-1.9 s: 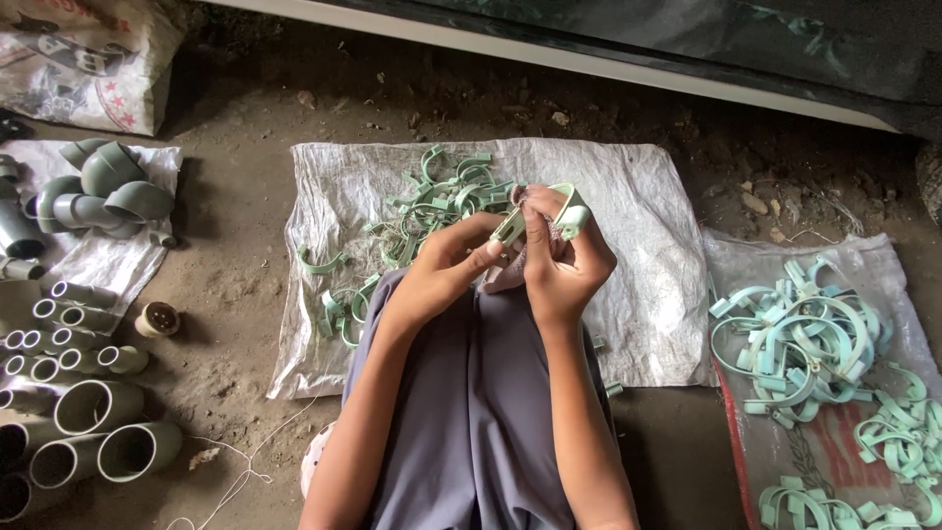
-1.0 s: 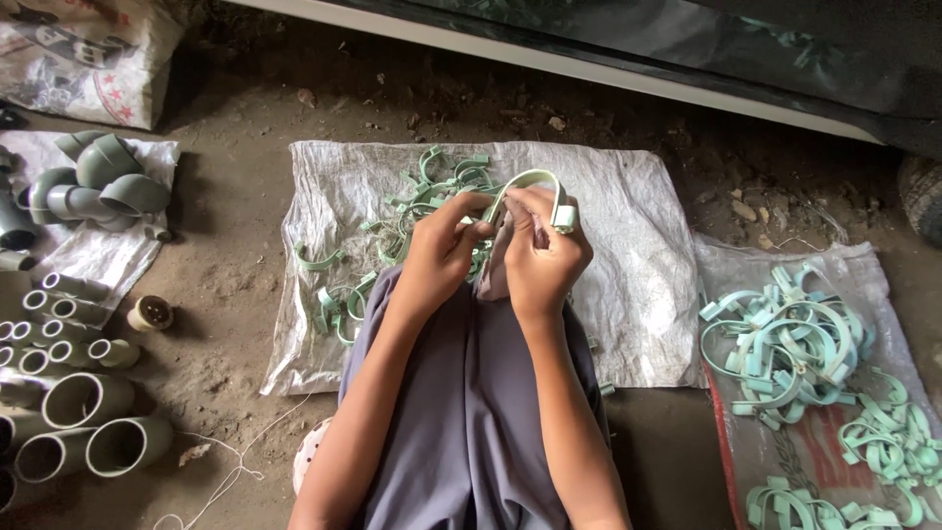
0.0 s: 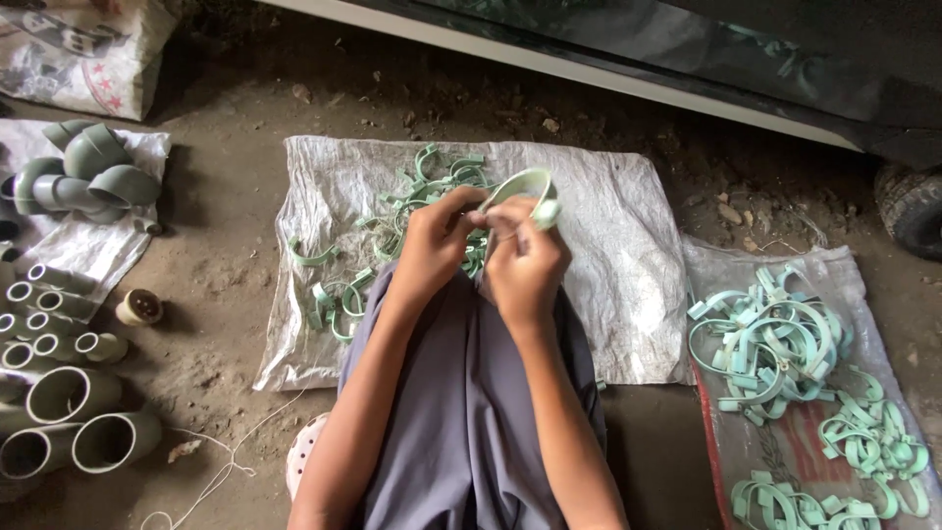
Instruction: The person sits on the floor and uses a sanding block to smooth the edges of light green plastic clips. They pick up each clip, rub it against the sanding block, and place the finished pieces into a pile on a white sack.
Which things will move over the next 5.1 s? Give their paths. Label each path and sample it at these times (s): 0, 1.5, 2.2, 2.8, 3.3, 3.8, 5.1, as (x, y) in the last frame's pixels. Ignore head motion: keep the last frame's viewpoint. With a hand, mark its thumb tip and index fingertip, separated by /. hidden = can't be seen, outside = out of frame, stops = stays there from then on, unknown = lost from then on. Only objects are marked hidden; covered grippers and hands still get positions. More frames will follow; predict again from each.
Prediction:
light green plastic pipe clip: (521, 185) (511, 179) (510, 189) (516, 176) (523, 173) (524, 176) (484, 197)
left hand: (483, 212)/(489, 198) (480, 204)/(489, 204) (492, 207)/(485, 223) (498, 206)/(496, 213) (508, 210)/(504, 218) (501, 211)/(505, 188) (461, 204)/(473, 195)
right hand: (503, 202)/(497, 219) (494, 194)/(491, 188) (514, 187)/(506, 180) (496, 201)/(491, 193) (508, 198)/(505, 194) (510, 196)/(504, 188) (515, 224)/(511, 223)

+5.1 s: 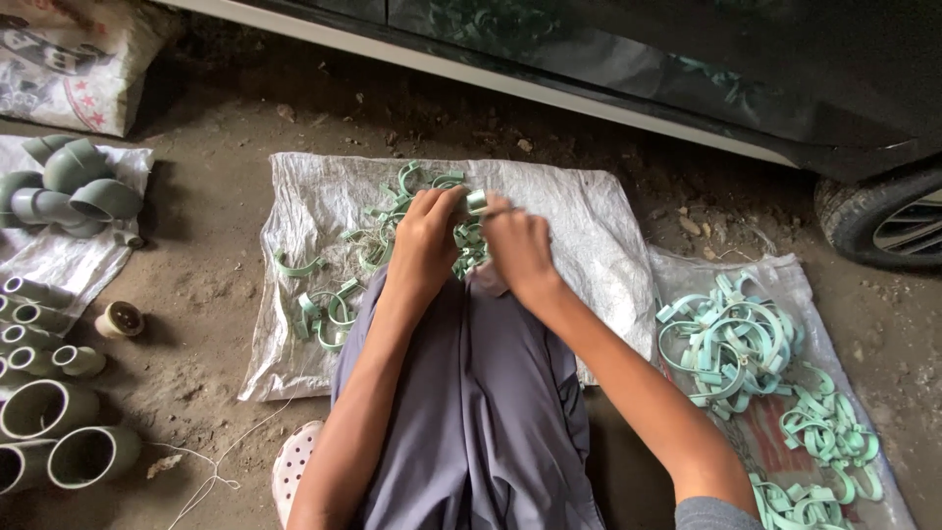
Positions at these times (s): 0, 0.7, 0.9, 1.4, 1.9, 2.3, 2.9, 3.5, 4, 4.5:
light green plastic pipe clip: (474, 203) outside outside (533, 140) (526, 210) (464, 173) (433, 170) (455, 173) (465, 181) (471, 189)
pinkish sanding cloth: (487, 277) (778, 104) outside (549, 197) (530, 250) (515, 221) (453, 201) (464, 212) (473, 226) (476, 230)

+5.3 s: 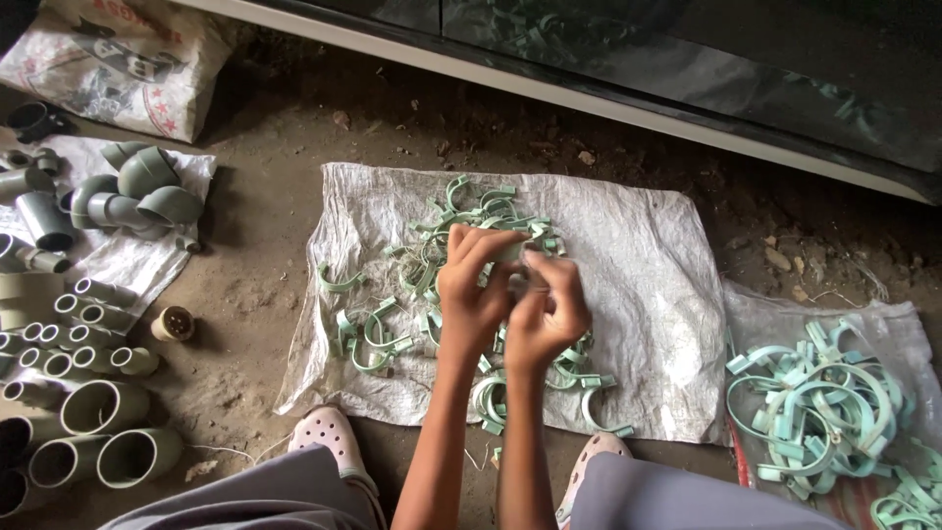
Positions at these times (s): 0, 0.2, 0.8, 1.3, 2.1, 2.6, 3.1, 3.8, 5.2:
light green plastic pipe clip: (509, 252) (520, 254) (517, 252) (537, 250) (545, 249) (549, 243) (529, 232) (542, 240) (525, 253)
pinkish sanding cloth: (521, 286) (524, 299) (519, 303) (536, 319) (532, 306) (543, 289) (523, 314) (533, 309) (527, 304)
left hand: (523, 255)/(527, 241) (527, 258)/(532, 244) (522, 258)/(527, 242) (541, 265)/(541, 236) (520, 253)/(524, 237) (529, 255)/(533, 243) (522, 257)/(519, 238) (534, 259)/(531, 241) (511, 261)/(519, 245)
right hand: (540, 253)/(538, 244) (547, 249)/(549, 235) (546, 261)/(547, 238) (577, 254)/(570, 228) (587, 250)/(577, 247) (585, 254)/(578, 237) (565, 247)/(547, 236) (568, 247)/(576, 222) (560, 244)/(549, 235)

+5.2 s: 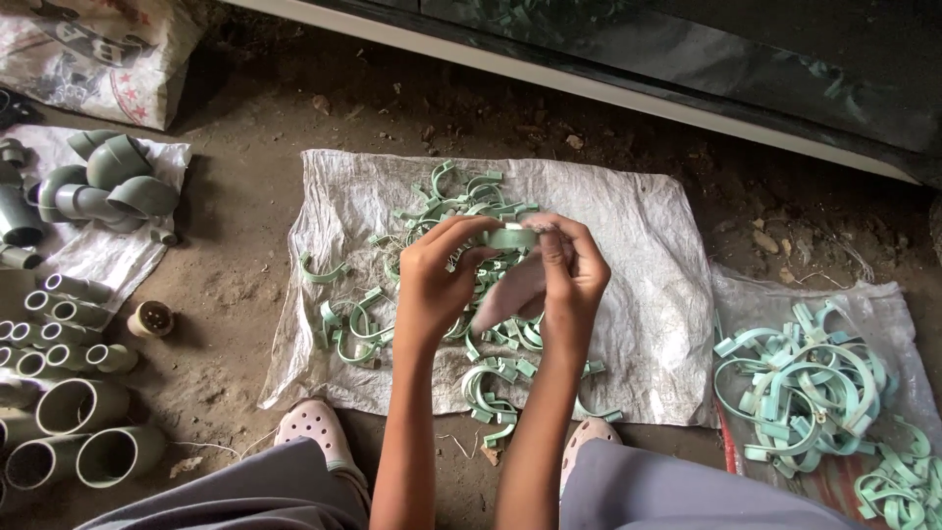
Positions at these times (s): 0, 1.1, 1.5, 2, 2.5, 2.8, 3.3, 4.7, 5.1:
light green plastic pipe clip: (511, 237) (505, 221) (513, 210) (514, 225) (513, 219) (522, 226) (550, 234) (538, 244) (531, 237)
pinkish sanding cloth: (514, 290) (490, 290) (524, 276) (528, 264) (515, 285) (538, 262) (572, 266) (553, 268) (549, 273)
left hand: (497, 245)/(504, 228) (478, 230)/(485, 217) (483, 223)/(495, 211) (496, 226)/(517, 216) (507, 228)/(521, 219) (516, 232)/(529, 225) (539, 248)/(544, 227) (528, 258)/(539, 248) (517, 252)/(520, 243)
right hand: (548, 227)/(536, 218) (527, 234)/(524, 225) (570, 228)/(570, 214) (542, 224)/(540, 213) (545, 226)/(542, 221) (558, 227)/(551, 223) (604, 224)/(591, 219) (558, 229)/(556, 242) (543, 240)/(544, 255)

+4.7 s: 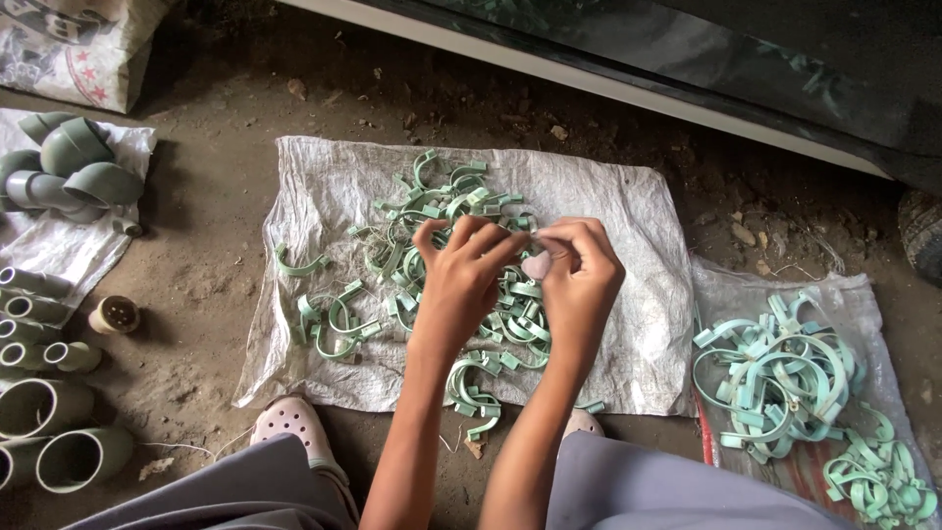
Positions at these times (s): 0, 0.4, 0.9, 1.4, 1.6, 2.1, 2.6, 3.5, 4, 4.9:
light green plastic pipe clip: (524, 240) (517, 232) (494, 220) (522, 216) (520, 216) (481, 217) (516, 230) (511, 222) (507, 212) (518, 214)
pinkish sanding cloth: (539, 265) (535, 271) (541, 263) (512, 264) (514, 263) (511, 293) (518, 287) (510, 271) (496, 268) (502, 280)
left hand: (513, 255)/(525, 245) (502, 248)/(505, 239) (492, 235)/(490, 216) (508, 245)/(515, 215) (505, 243)/(511, 214) (452, 223)/(462, 190) (493, 228)/(489, 191) (490, 220)/(476, 200) (491, 218)/(473, 202) (499, 227)/(482, 225)
right hand: (544, 225)/(542, 239) (529, 237)/(529, 252) (543, 223)/(536, 238) (529, 213)/(526, 225) (537, 215)/(536, 229) (558, 231)/(561, 228) (561, 229)/(564, 231) (526, 230)/(532, 230) (536, 216)/(536, 220) (533, 206)/(531, 213)

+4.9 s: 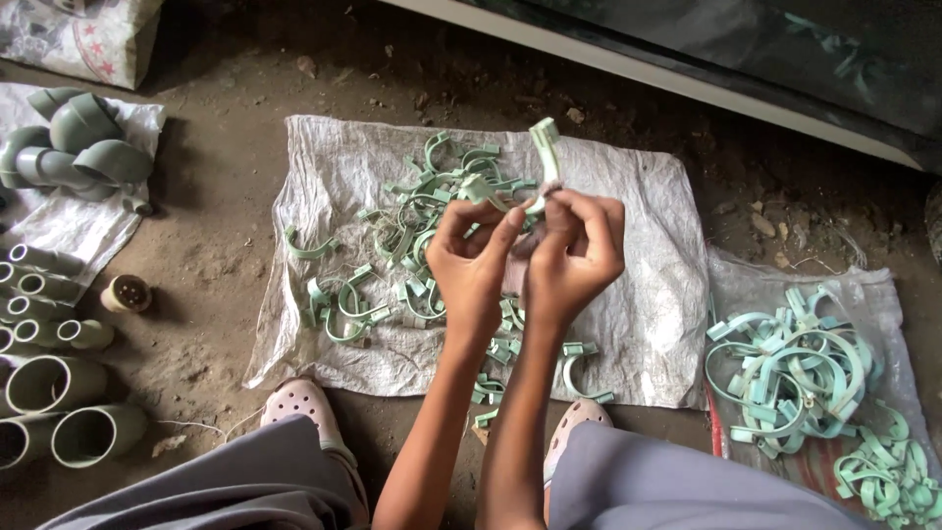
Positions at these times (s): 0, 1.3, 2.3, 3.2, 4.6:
light green plastic pipe clip: (536, 199) (539, 212) (574, 237) (543, 286) (535, 214)
pinkish sanding cloth: (518, 268) (529, 268) (576, 276) (561, 336) (547, 274)
left hand: (516, 212)/(497, 210) (528, 211)/(524, 185) (543, 230)/(568, 223) (544, 244)/(560, 261) (501, 220)/(525, 204)
right hand: (553, 190)/(551, 198) (586, 219)/(585, 222) (638, 250)/(651, 233) (632, 351)/(636, 330) (587, 217)/(582, 208)

